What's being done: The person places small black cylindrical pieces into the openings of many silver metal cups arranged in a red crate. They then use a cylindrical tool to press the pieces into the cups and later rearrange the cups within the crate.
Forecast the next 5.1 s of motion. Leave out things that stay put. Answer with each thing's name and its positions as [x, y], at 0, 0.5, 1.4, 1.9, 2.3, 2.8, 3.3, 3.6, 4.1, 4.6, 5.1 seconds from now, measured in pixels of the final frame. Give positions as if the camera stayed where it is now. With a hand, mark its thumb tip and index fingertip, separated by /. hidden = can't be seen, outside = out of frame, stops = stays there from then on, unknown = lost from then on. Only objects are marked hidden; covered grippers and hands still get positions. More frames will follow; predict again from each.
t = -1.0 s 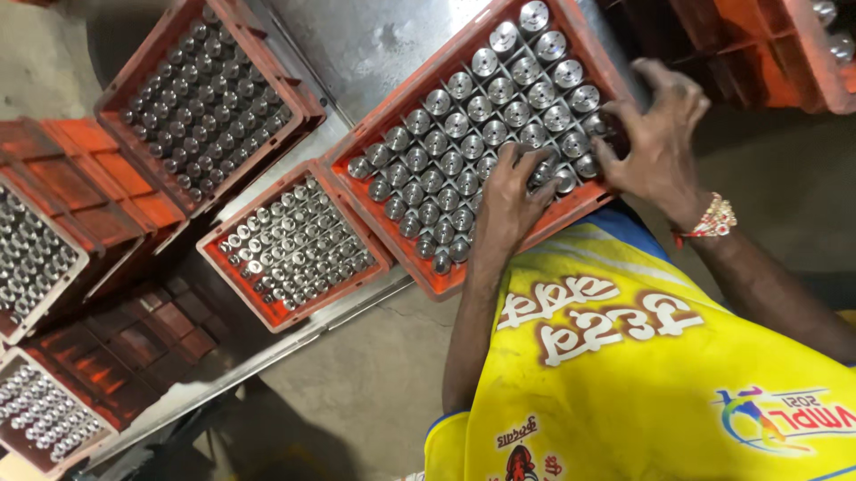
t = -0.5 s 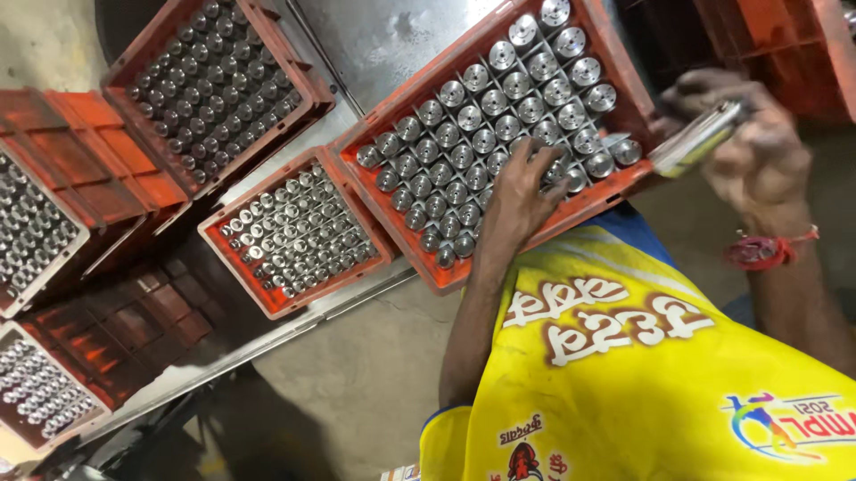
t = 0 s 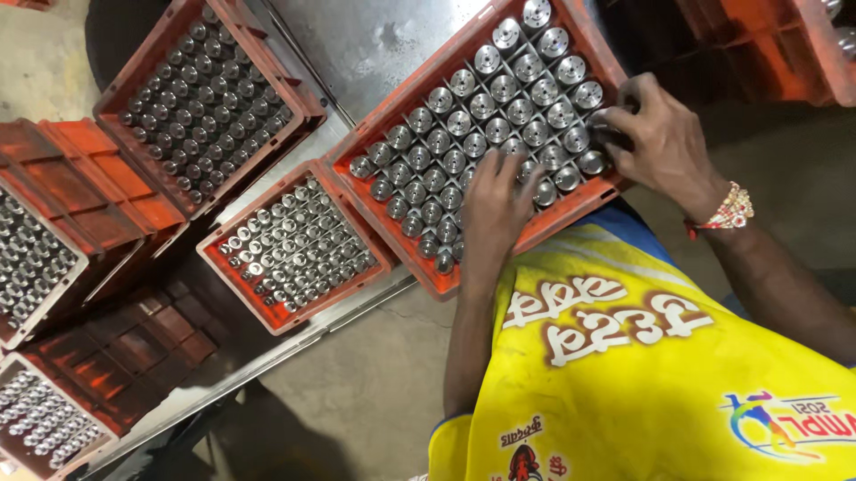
silver metal cylinder: [444, 262] [444, 262] [421, 298] [438, 269] stops
silver metal cylinder: hidden [485, 234] [485, 234] [485, 234] [485, 234] [485, 234] [486, 230] [481, 241] [472, 252] [477, 243] hidden
silver metal cylinder: hidden [505, 221] [505, 221] [505, 221] [505, 221] [507, 220] [535, 209] [498, 231] [515, 233] [503, 224] hidden
silver metal cylinder: hidden hidden hidden [524, 207] hidden hidden hidden hidden hidden [549, 191] [602, 191]
left hand: [537, 173]/[521, 161] [460, 263]/[435, 257] [420, 311]/[403, 294] [462, 289]/[444, 258] [460, 272]/[448, 256] [467, 261]/[446, 256] [485, 238]/[481, 228] [484, 237]/[482, 229] [468, 267]/[458, 240] [488, 246]/[478, 233] [532, 212]/[527, 200]
right hand: [608, 140]/[601, 116] [536, 190]/[529, 180] [486, 241]/[469, 214] [485, 275]/[472, 251] [514, 222]/[521, 202] [512, 237]/[516, 207] [539, 205]/[532, 178] [511, 237]/[517, 203] [519, 246]/[511, 220] [558, 208]/[568, 181] [612, 198]/[596, 164]

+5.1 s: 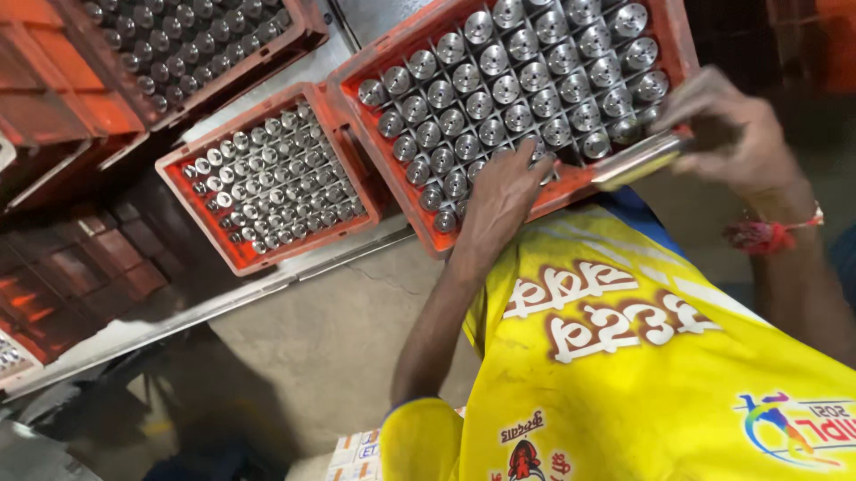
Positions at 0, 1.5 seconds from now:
silver metal cylinder: [638, 160] [563, 164]
silver metal cylinder: [625, 131] [736, 131]
left hand: [544, 178]/[541, 165] [550, 162]/[538, 144]
right hand: [646, 169]/[635, 131] [747, 136]/[738, 99]

